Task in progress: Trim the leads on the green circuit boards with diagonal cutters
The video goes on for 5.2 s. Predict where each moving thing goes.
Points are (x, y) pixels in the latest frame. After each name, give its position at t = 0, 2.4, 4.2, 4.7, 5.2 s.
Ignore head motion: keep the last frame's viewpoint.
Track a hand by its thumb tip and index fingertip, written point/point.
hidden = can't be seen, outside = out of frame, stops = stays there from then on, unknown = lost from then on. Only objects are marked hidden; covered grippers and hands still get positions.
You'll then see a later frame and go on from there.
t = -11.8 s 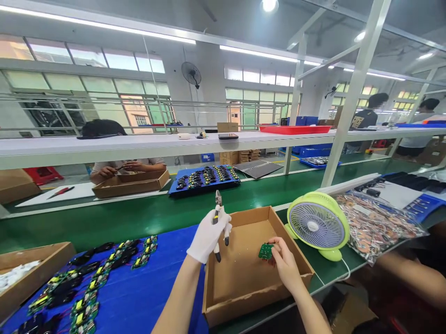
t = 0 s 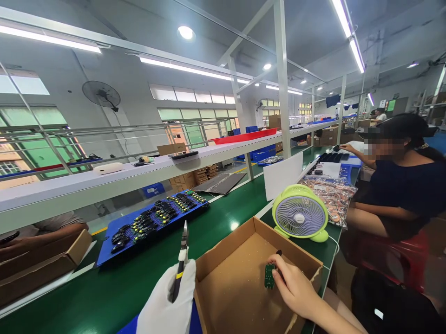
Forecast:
diagonal cutters with black and yellow handles: hidden (183, 260) hidden (177, 267) hidden

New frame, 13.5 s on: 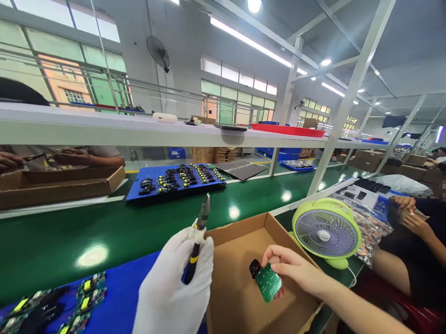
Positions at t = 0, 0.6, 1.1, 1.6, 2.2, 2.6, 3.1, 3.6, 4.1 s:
diagonal cutters with black and yellow handles: (199, 238) (234, 240) (267, 242) (271, 276) (270, 285) stops
green circuit board with black plug: (268, 282) (276, 284) (281, 287) (295, 267) (289, 268) (289, 270) stops
left hand: (209, 238)/(209, 240) (237, 251)/(238, 251) (265, 254)/(261, 251) (269, 286)/(262, 288) (257, 298)/(262, 306) (254, 301)/(262, 313) (254, 302)/(263, 311) (254, 302)/(262, 316) (254, 301)/(257, 315)
right hand: (263, 264)/(263, 265) (278, 276)/(274, 268) (286, 279)/(280, 266) (299, 267)/(295, 259) (296, 272)/(293, 263) (295, 276)/(292, 264) (297, 275)/(296, 267) stops

